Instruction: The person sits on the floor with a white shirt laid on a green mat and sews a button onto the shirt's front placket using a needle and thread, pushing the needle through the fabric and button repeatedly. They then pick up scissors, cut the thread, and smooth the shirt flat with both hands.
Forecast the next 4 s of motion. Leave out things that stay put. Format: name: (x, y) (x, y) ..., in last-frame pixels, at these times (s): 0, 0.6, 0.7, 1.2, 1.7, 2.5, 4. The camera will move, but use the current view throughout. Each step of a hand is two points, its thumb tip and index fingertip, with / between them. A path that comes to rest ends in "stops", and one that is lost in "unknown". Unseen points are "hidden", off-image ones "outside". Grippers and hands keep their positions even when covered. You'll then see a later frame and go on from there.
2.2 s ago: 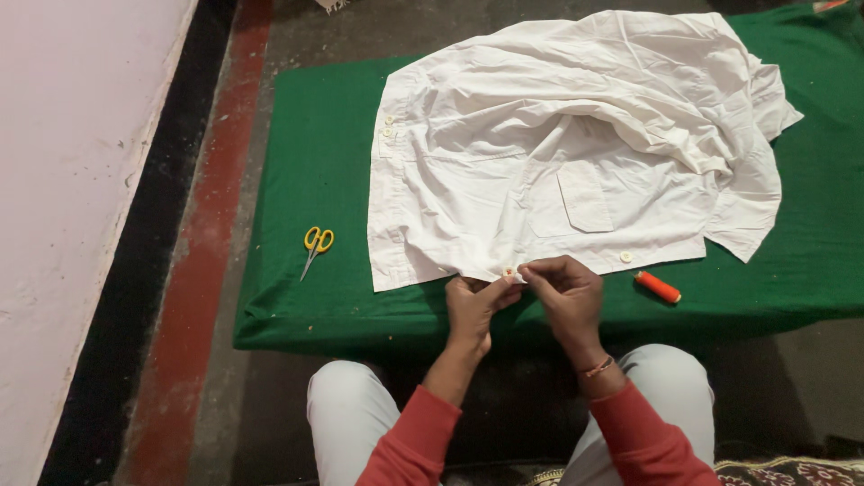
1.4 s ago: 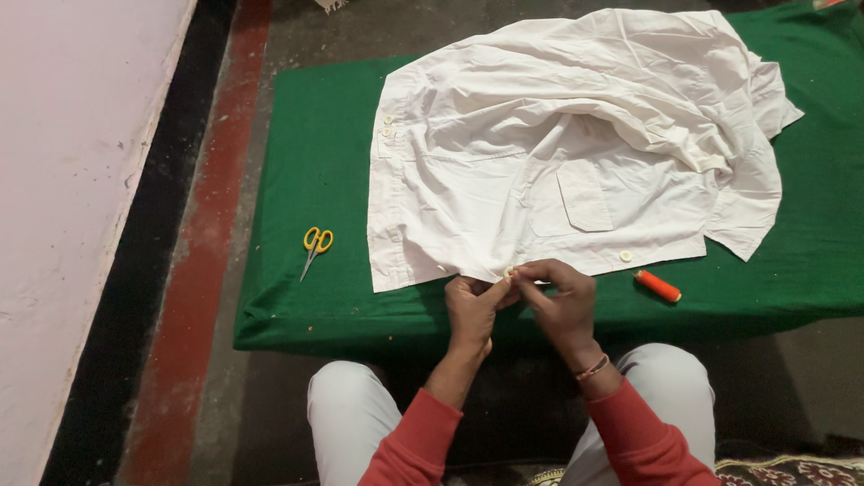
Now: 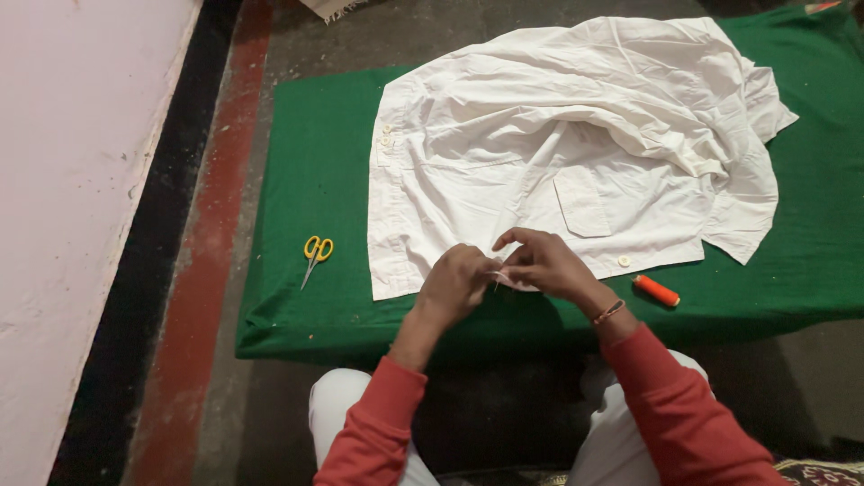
threaded sewing needle: (495, 285) (501, 267) (496, 267) (530, 244) (552, 250) (507, 275) (502, 274)
left hand: (492, 276)/(498, 269) (493, 259)/(489, 266) (493, 261)/(491, 269) (496, 261)/(494, 269) (493, 258)/(491, 268) (493, 263)/(498, 273) (494, 270)/(500, 276)
right hand: (507, 274)/(502, 256) (506, 272)/(511, 263) (502, 270)/(505, 264) (540, 243)/(540, 236) (564, 250)/(570, 245) (515, 279)/(517, 272) (507, 274)/(516, 274)

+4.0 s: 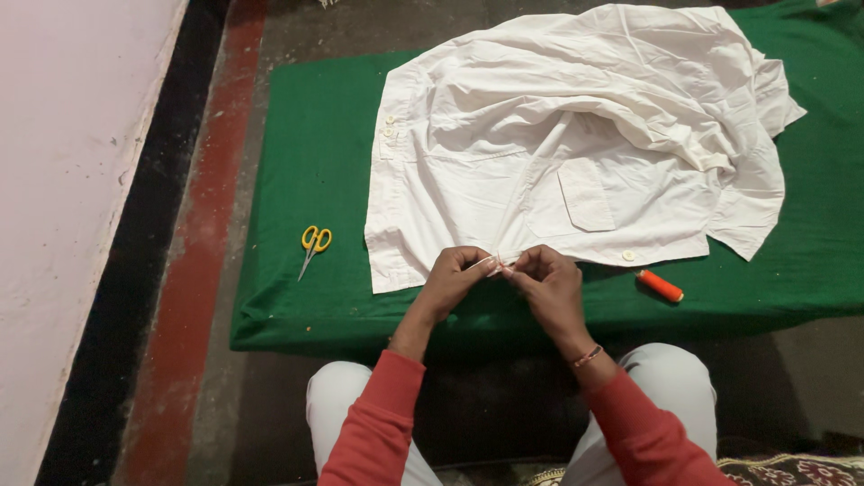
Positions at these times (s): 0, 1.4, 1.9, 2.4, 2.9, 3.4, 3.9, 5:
threaded sewing needle: (502, 267) (519, 239) (532, 221) hidden hidden hidden (511, 269) (499, 265)
right hand: (507, 267)/(516, 267) (526, 236)/(526, 227) (544, 217)/(542, 211) (555, 196)/(554, 184) (579, 182)/(582, 177) (524, 265)/(525, 244) (517, 272)/(520, 265) (503, 265)/(512, 264)

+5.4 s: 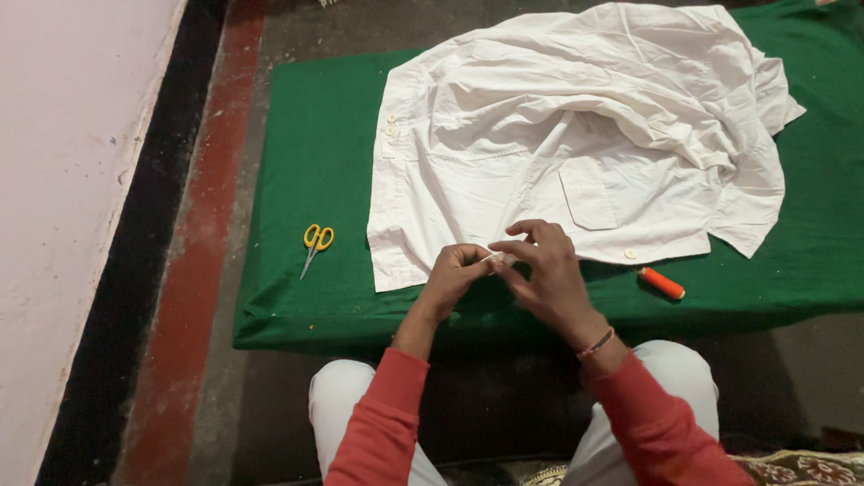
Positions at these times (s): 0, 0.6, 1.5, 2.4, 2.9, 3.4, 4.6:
threaded sewing needle: hidden hidden (530, 236) hidden hidden (509, 236) hidden
right hand: (498, 265)/(497, 248) (496, 256)/(500, 248) (540, 238)/(537, 234) (502, 261)/(497, 239) (507, 260)/(505, 234) (515, 239)/(511, 237) (585, 226)/(583, 218)

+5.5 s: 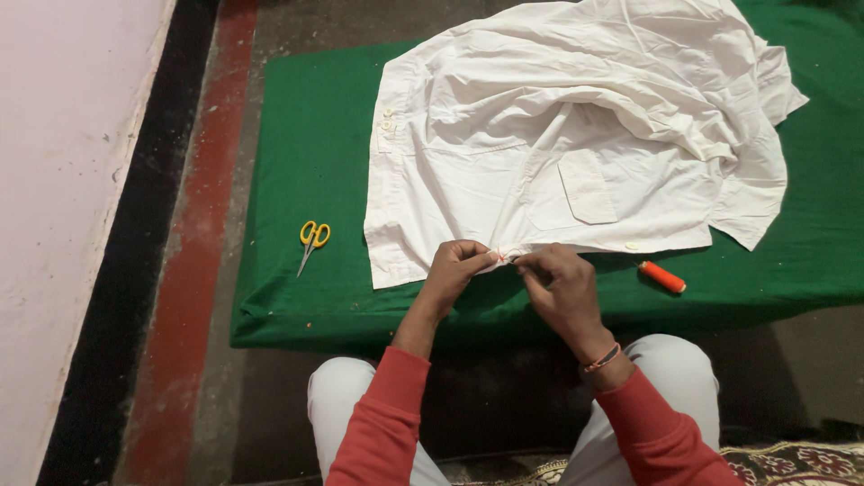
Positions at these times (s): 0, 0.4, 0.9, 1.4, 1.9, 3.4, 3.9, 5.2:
threaded sewing needle: (513, 262) (511, 262) (509, 261) (503, 261) hidden (511, 232) (542, 227) (507, 244)
right hand: (522, 266)/(521, 263) (521, 266)/(517, 259) (519, 267)/(518, 261) (508, 265)/(516, 260) (511, 266)/(520, 251) (521, 236)/(517, 227) (555, 227)/(546, 222) (517, 241)/(511, 239)

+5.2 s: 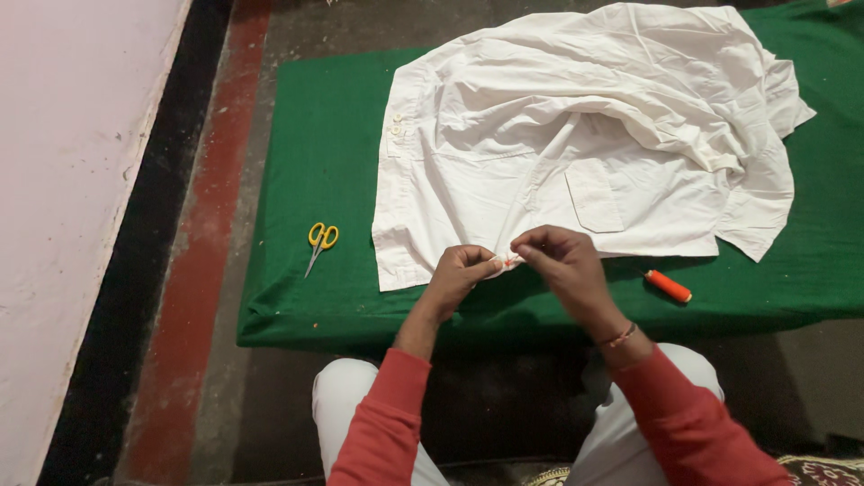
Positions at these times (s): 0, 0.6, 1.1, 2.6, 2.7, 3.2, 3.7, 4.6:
yellow-handled scissors: (320, 246) (320, 246) (320, 246) (379, 279) (399, 280) (512, 309) (535, 270) (524, 221)
threaded sewing needle: (512, 250) (536, 239) (533, 204) hidden hidden hidden hidden hidden
left hand: (500, 264)/(503, 266) (501, 255)/(502, 266) (496, 261)/(497, 263) (379, 270)/(373, 264) (395, 271)/(390, 264) (502, 285)/(502, 277) (493, 273)/(489, 235) (482, 242)/(476, 240)
right hand: (522, 247)/(515, 245) (547, 239)/(548, 235) (541, 203)/(540, 199) (401, 256)/(392, 265) (432, 266)/(420, 267) (535, 296)/(505, 283) (536, 275)/(526, 257) (518, 232)/(519, 211)

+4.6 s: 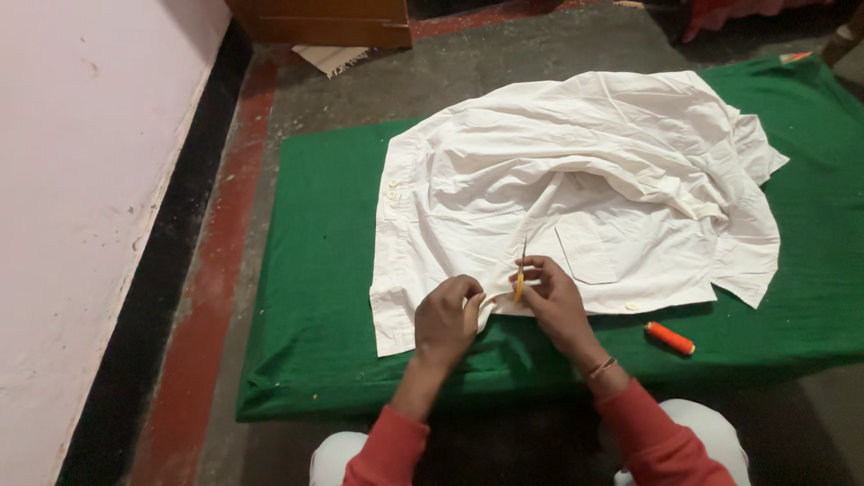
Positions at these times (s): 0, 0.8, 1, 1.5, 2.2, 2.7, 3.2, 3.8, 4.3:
yellow-handled scissors: (521, 274) (505, 288) (526, 269) (529, 333) (522, 342) (517, 346) (516, 340) (512, 328) (524, 323)
left hand: (482, 296)/(476, 295) (489, 313)/(486, 310) (485, 310)/(483, 309) (494, 315)/(490, 314) (489, 309)/(484, 307) (485, 303)/(479, 304) (488, 296)/(484, 296) (493, 305)/(491, 304) (482, 312)/(481, 312)
right hand: (518, 284)/(517, 262) (517, 302)/(509, 280) (531, 282)/(527, 256) (533, 341)/(520, 325) (528, 342)/(512, 342) (526, 345)/(509, 349) (525, 341)/(507, 340) (520, 332)/(505, 327) (529, 329)/(514, 321)

